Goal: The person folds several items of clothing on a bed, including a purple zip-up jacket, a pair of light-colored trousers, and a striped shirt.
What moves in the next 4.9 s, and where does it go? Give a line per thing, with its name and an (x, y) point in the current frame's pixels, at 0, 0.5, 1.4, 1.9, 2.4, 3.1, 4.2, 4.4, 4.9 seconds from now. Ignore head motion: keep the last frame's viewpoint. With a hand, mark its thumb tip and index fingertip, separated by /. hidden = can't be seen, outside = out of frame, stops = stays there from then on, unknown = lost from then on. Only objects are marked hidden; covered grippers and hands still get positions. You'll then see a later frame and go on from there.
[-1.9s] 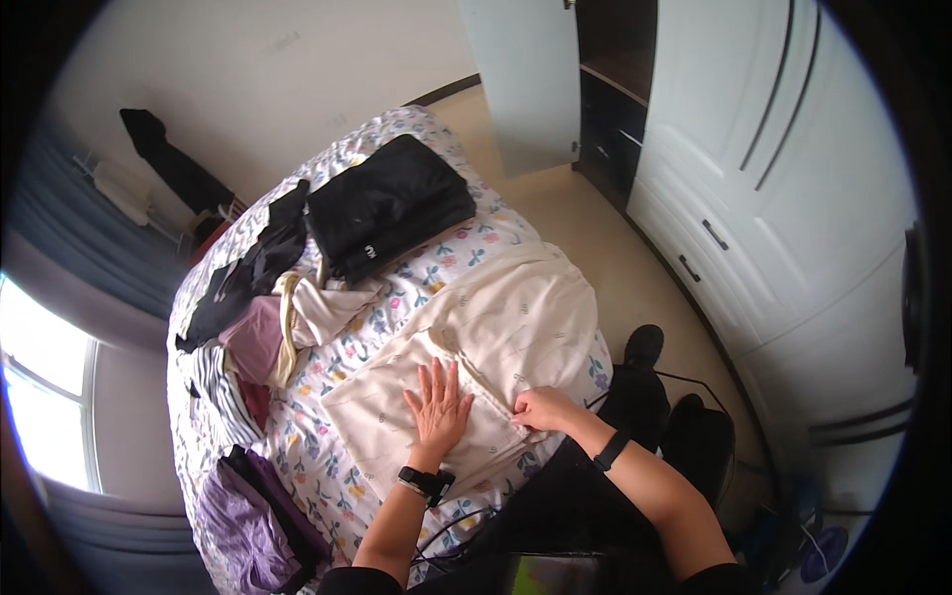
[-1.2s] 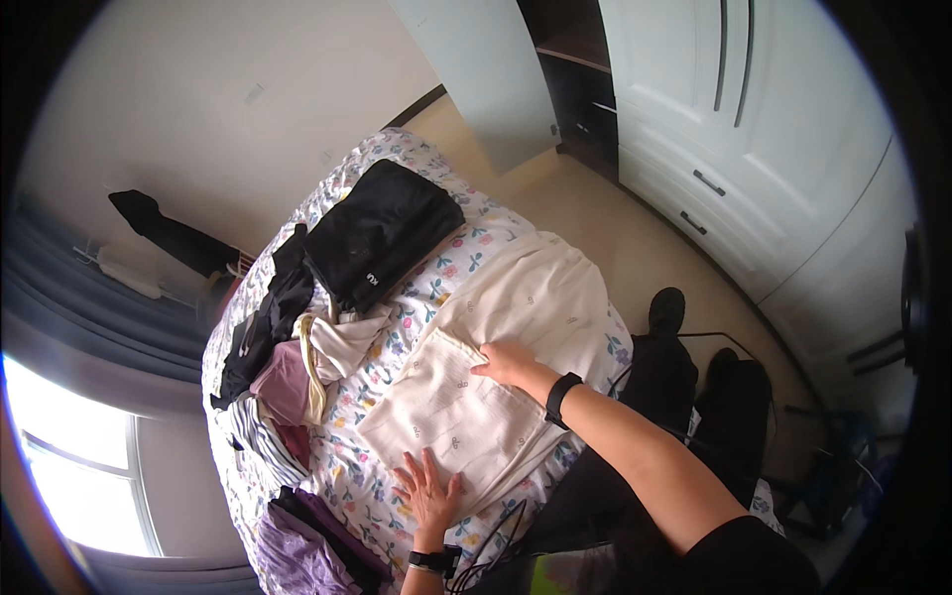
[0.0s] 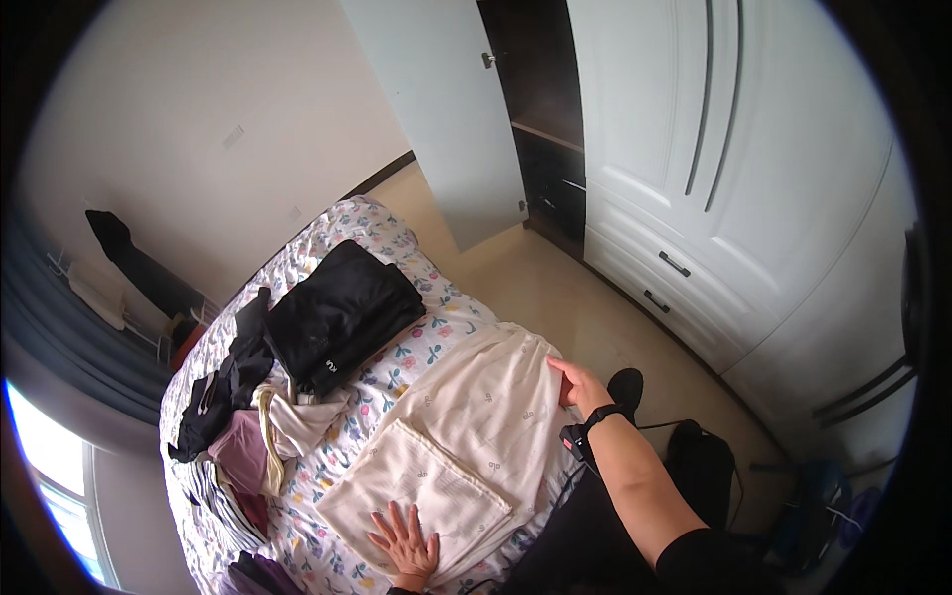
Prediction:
cream trousers: (454, 443) (430, 466) (400, 521) (395, 521) (413, 510) (403, 531) outside outside outside
left hand: (435, 535)/(411, 510) (438, 531)/(415, 505) (365, 540)/(343, 523) (390, 526)/(366, 510) (372, 536)/(366, 529) (357, 545)/(366, 531) outside outside outside
right hand: (549, 356)/(544, 364) (507, 349)/(502, 341) (501, 510)/(476, 486) (466, 521)/(440, 492) (512, 459)/(515, 449) (497, 488)/(490, 472) (513, 485)/(502, 474) (532, 474)/(523, 468) (537, 469)/(529, 467)

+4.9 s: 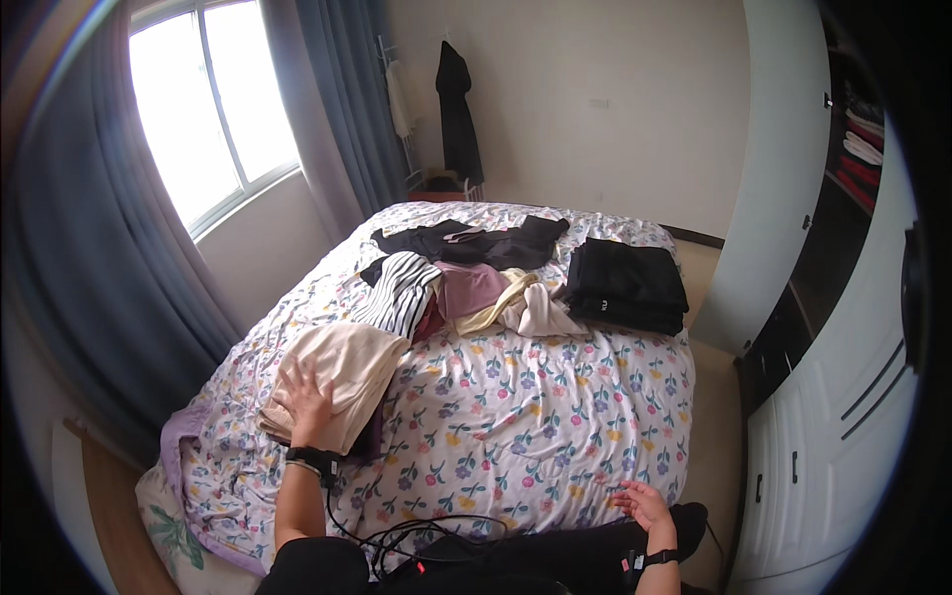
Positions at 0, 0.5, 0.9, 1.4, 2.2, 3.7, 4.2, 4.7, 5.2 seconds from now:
navy and white striped shirt: (399, 293) (399, 293) (399, 293) (396, 291) (584, 458) (692, 494) (752, 499) (761, 513) (778, 512)
left hand: (331, 386)/(309, 358) (386, 369)/(374, 347) (409, 353)/(387, 329) (393, 331)/(388, 323) (567, 527)/(571, 527) (635, 399)/(646, 390) (690, 460)/(735, 435) (718, 492)/(737, 485) (734, 454)/(737, 444)
right hand: (630, 490)/(624, 485) (631, 493)/(625, 488) (611, 489)/(607, 491) (608, 493)/(605, 498) (618, 483)/(611, 491) (711, 442)/(710, 437) (794, 462)/(788, 448) (838, 493)/(829, 466) unknown

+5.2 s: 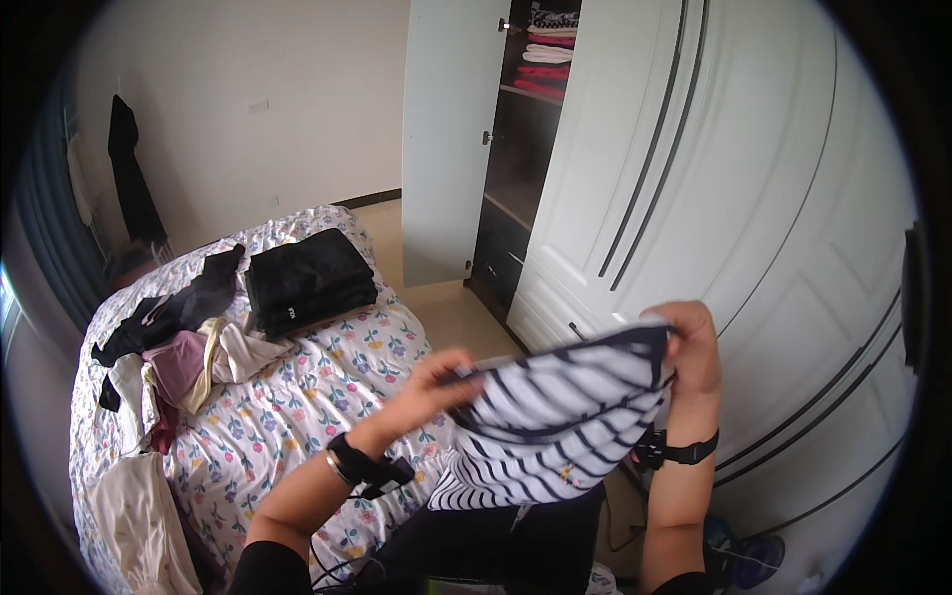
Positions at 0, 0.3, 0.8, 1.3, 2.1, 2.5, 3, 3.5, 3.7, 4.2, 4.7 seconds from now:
navy and white striped shirt: (550, 428) (508, 413) (492, 419) (494, 419) (495, 432) (473, 430) (431, 408) (348, 345) (317, 346) (201, 388) (309, 416)
left hand: (473, 389)/(470, 379) (403, 364)/(413, 368) (405, 396)/(417, 364) (411, 378)/(404, 360) (406, 381)/(407, 375) (359, 321)/(361, 321) (281, 284)/(286, 281) (172, 250)/(173, 232) (126, 260)/(126, 252) unknown
right hand: (665, 342)/(638, 330) (626, 289)/(614, 302) (614, 300)/(608, 316) (619, 306)/(613, 325) (606, 331)/(588, 337) (576, 388)/(558, 357) (545, 321)/(533, 303) (512, 131)/(533, 139) (490, 150)/(510, 155) (465, 106)/(452, 122) (357, 270)/(356, 266)

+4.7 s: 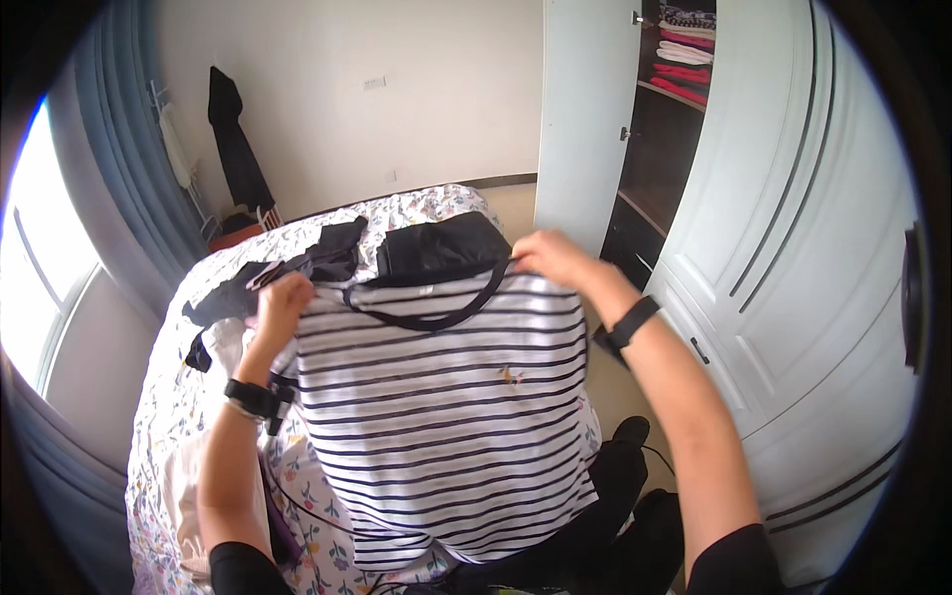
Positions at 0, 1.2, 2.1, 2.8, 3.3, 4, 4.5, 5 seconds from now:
navy and white striped shirt: (442, 416) (446, 436) (462, 442) (466, 454) (480, 454) (490, 442) stops
left hand: (301, 297)/(303, 295) (335, 525)/(328, 522) (322, 522)/(321, 523) (300, 510)/(299, 512) (352, 542)/(339, 523) (574, 523)/(572, 516) (571, 520)/(569, 513) (580, 529)/(585, 520)
right hand: (512, 265)/(510, 261) (571, 473)/(584, 465) (604, 438)/(606, 448) (635, 458)/(635, 449) (616, 486)/(621, 483) (615, 480)/(606, 493) (590, 514)/(590, 522) (598, 513)/(587, 521)

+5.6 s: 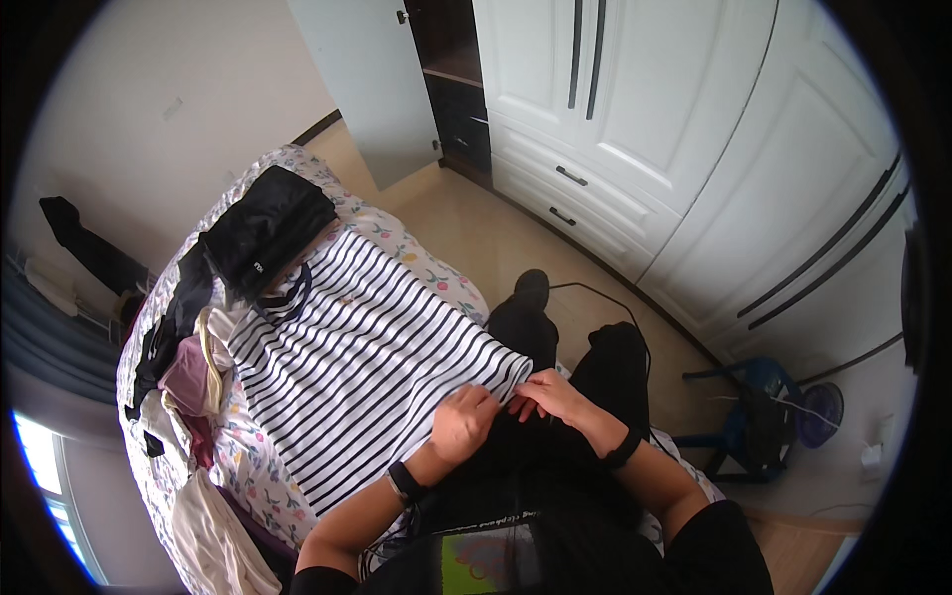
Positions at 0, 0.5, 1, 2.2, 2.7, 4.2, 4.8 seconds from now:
navy and white striped shirt: (364, 369) (363, 368) (354, 372) (377, 364) (356, 358) (245, 307) (349, 364)
left hand: (490, 405)/(493, 401) (488, 409)/(490, 403) (503, 413)/(505, 406) (336, 270)/(324, 261) (215, 261)/(209, 262) (145, 469)/(137, 452) (299, 498)/(297, 496)
right hand: (515, 387)/(511, 401) (513, 391)/(507, 401) (504, 389)/(500, 400) (506, 417)/(507, 406) (542, 328)/(534, 316) (410, 150)/(410, 127) (474, 317)/(464, 293)

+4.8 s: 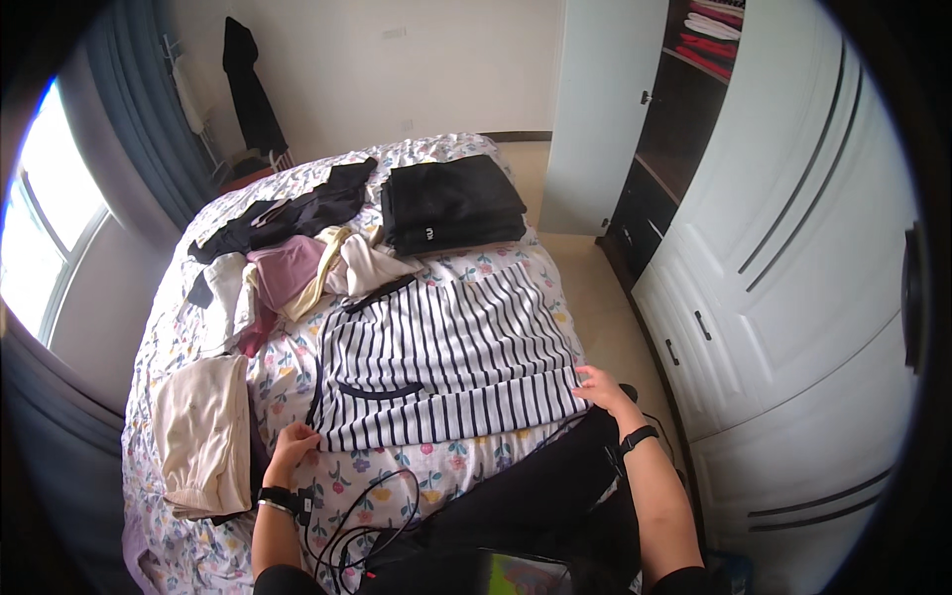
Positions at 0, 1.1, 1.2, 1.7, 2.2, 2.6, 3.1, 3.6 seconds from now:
left hand: (314, 442)/(313, 439) (358, 405)/(350, 397) (354, 406)/(347, 398) (340, 385)/(335, 373) (314, 431)/(301, 425) (309, 429)/(294, 414) (312, 459)/(296, 434) (342, 343)/(334, 317)
right hand: (572, 394)/(574, 370) (546, 395)/(548, 383) (547, 397)/(549, 384) (544, 368)/(546, 358) (567, 388)/(579, 379) (565, 398)/(575, 396) (585, 414)/(595, 406) (558, 353)/(561, 351)

